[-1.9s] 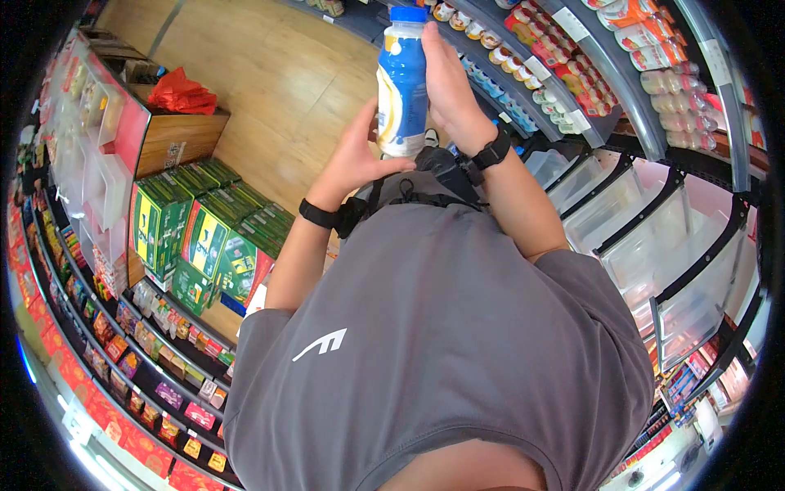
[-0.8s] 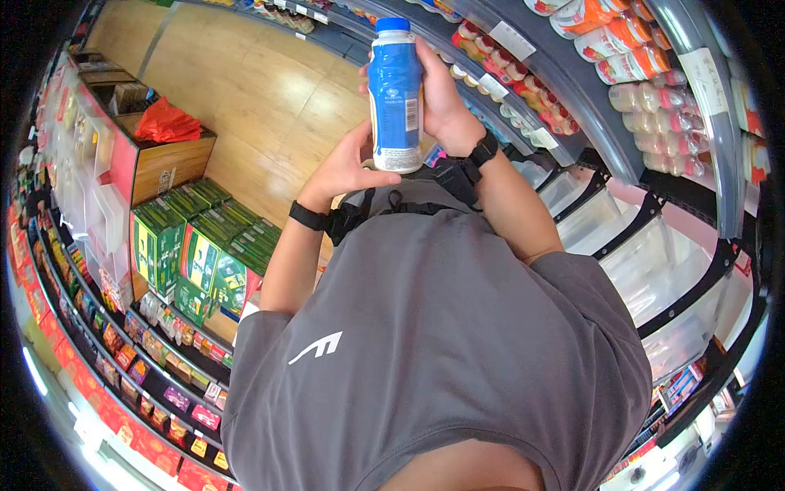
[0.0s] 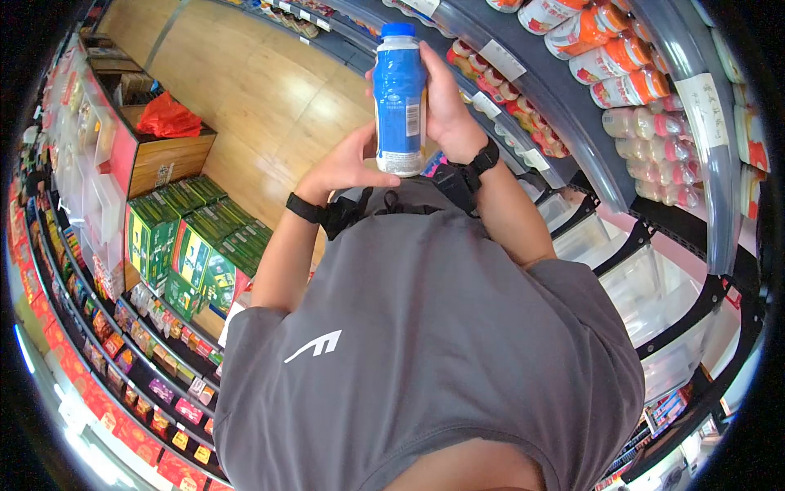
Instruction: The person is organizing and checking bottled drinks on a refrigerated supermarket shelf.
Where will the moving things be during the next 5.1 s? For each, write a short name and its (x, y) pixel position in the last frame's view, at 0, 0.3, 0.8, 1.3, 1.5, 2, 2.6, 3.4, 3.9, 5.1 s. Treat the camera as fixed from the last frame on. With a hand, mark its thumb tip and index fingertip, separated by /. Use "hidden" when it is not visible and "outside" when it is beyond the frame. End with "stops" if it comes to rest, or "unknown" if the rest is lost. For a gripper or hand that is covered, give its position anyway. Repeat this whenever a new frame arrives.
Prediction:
blue-capped white and blue milk drink bottle: (399, 102) (403, 101) (412, 90) (409, 89) (406, 92) (365, 84) (306, 98) (239, 144) (232, 168) (249, 166)
left hand: (400, 183)/(405, 125) (403, 181)/(410, 124) (405, 165)/(407, 110) (401, 169)/(411, 116) (395, 174)/(418, 125) (365, 157)/(367, 101) (289, 169)/(313, 110) (221, 188)/(252, 159) (220, 174)/(211, 150) (238, 180)/(220, 152)
right hand: (426, 38)/(380, 57) (431, 40)/(384, 53) (439, 39)/(404, 48) (443, 29)/(400, 35) (431, 29)/(378, 37) (387, 29)/(357, 36) (330, 30)/(293, 44) (253, 133)/(224, 110) (246, 161)/(226, 132) (263, 151)/(268, 127)

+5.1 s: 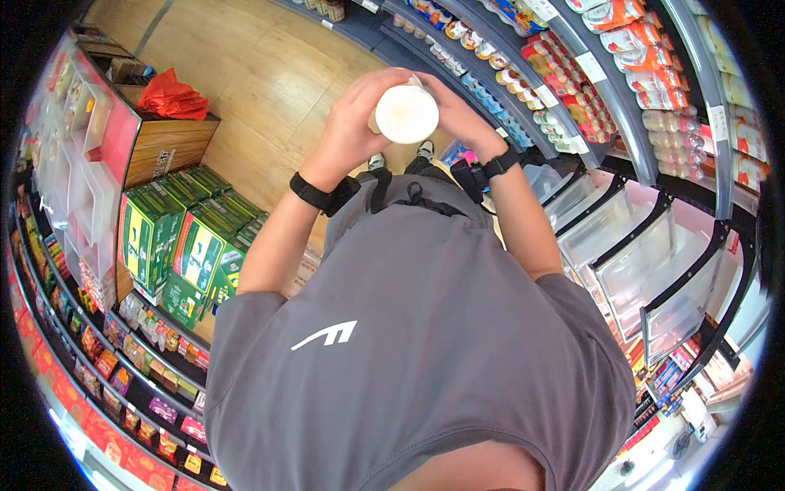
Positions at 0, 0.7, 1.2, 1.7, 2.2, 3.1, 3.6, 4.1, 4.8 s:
blue-capped white and blue milk drink bottle: (406, 110) (424, 91) (426, 76) (456, 102) (502, 79) (721, 127) hidden hidden hidden
left hand: (406, 121)/(409, 80) (408, 110)/(410, 67) (427, 143)/(417, 90) (446, 103)/(440, 53) (490, 111)/(484, 66) (679, 118)/(690, 83) unknown
right hand: (413, 100)/(407, 79) (431, 72)/(416, 62) (421, 100)/(428, 49) (452, 122)/(458, 61) (514, 112)/(534, 43) unknown

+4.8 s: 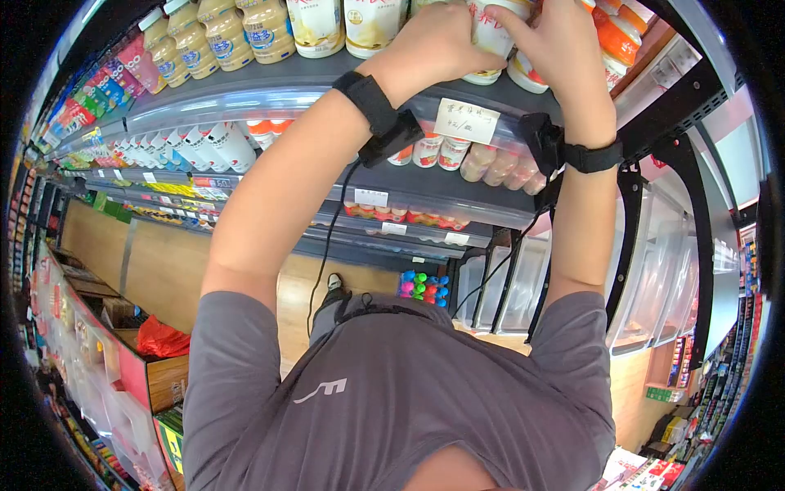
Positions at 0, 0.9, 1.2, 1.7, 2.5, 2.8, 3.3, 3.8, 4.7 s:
blue-capped white and blue milk drink bottle: (493, 34) (501, 32) (503, 27) (504, 18) (510, 31) stops
blue-capped white and blue milk drink bottle: (432, 5) (432, 5) (432, 5) (432, 5) outside outside (472, 98) (402, 209) (347, 272)
left hand: (497, 62)/(482, 24) (499, 70)/(466, 33) (501, 66)/(469, 34) (496, 64)/(469, 33) (412, 45)/(406, 33) (413, 37)/(395, 6) (427, 129)/(405, 53) (404, 259)/(382, 197) (367, 338)/(337, 277)
right hand: (501, 11)/outside (519, 8)/outside (523, 9)/outside outside outside outside (482, 114)/outside (380, 252)/(366, 136) (345, 228)/(312, 236)

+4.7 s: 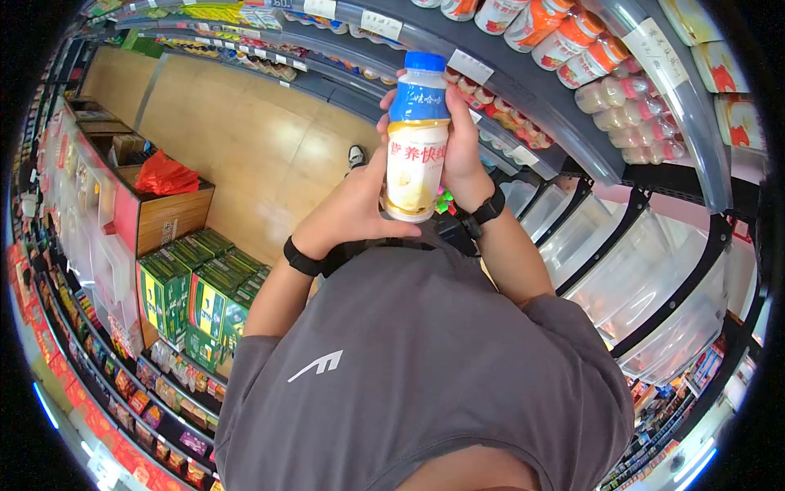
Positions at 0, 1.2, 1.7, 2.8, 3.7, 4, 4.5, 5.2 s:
blue-capped white and blue milk drink bottle: (416, 140) (292, 185) (292, 197) (265, 191) (268, 194) (270, 192) (278, 186) (283, 163)
left hand: (421, 233)/(409, 140) (282, 274)/(274, 202) (277, 283)/(268, 217) (250, 276)/(241, 218) (251, 280)/(248, 216) (251, 279)/(249, 213) (258, 272)/(254, 209) (271, 244)/(259, 190)
right hand: (452, 83)/(397, 78) (270, 142)/(244, 147) (270, 156)/(244, 161) (237, 152)/(216, 159) (243, 158)/(220, 164) (246, 154)/(222, 162) (255, 149)/(232, 154) (253, 141)/(247, 129)

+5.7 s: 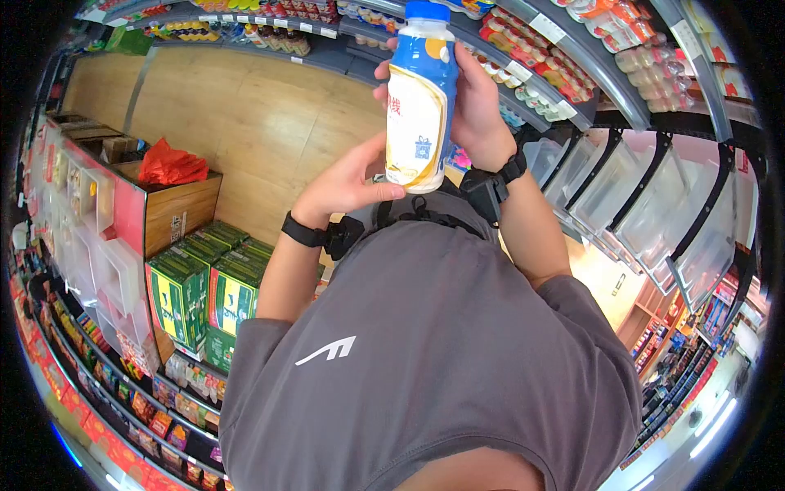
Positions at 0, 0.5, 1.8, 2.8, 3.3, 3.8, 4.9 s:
blue-capped white and blue milk drink bottle: (420, 101) (420, 96) (393, 89) (391, 84) (398, 85) (424, 78) (505, 68)
left hand: (407, 192)/(413, 130) (418, 189)/(411, 118) (398, 176)/(393, 112) (392, 170)/(394, 116) (406, 175)/(401, 114) (428, 163)/(421, 101) (526, 139)/(500, 91)
right hand: (459, 38)/(389, 43) (460, 40)/(400, 43) (423, 31)/(371, 42) (415, 31)/(376, 37) (422, 32)/(380, 43) (446, 29)/(407, 37) (514, 27)/(480, 33)

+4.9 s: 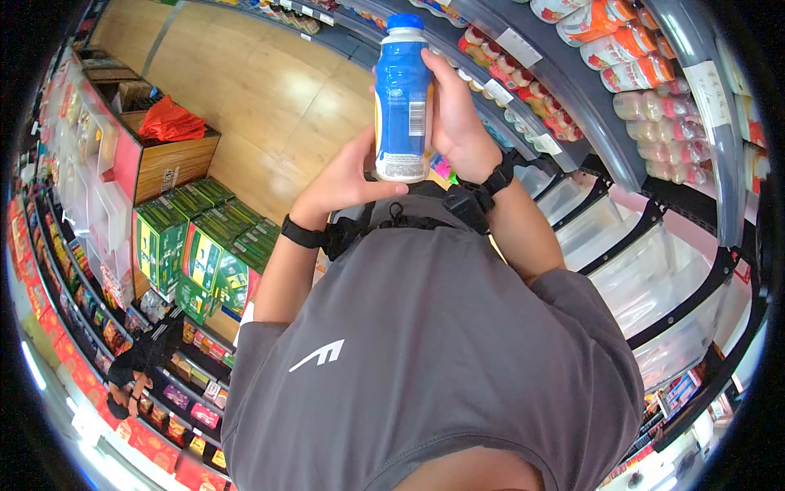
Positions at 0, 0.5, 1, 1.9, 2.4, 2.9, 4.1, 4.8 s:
blue-capped white and blue milk drink bottle: (404, 102) (439, 102) (462, 87) (472, 81) (470, 87) (455, 77) (455, 87) (451, 96)
left hand: (408, 190)/(404, 126) (439, 195)/(434, 124) (457, 177)/(454, 115) (462, 167)/(462, 114) (451, 177)/(459, 116) (441, 162)/(436, 92) (446, 180)/(446, 102) (440, 185)/(441, 116)
right hand: (425, 49)/(385, 57) (466, 51)/(421, 53) (497, 38)/(447, 38) (504, 36)/(460, 31) (503, 34)/(449, 23) (457, 29)/(448, 20) (489, 31)/(434, 28) (485, 62)/(465, 39)

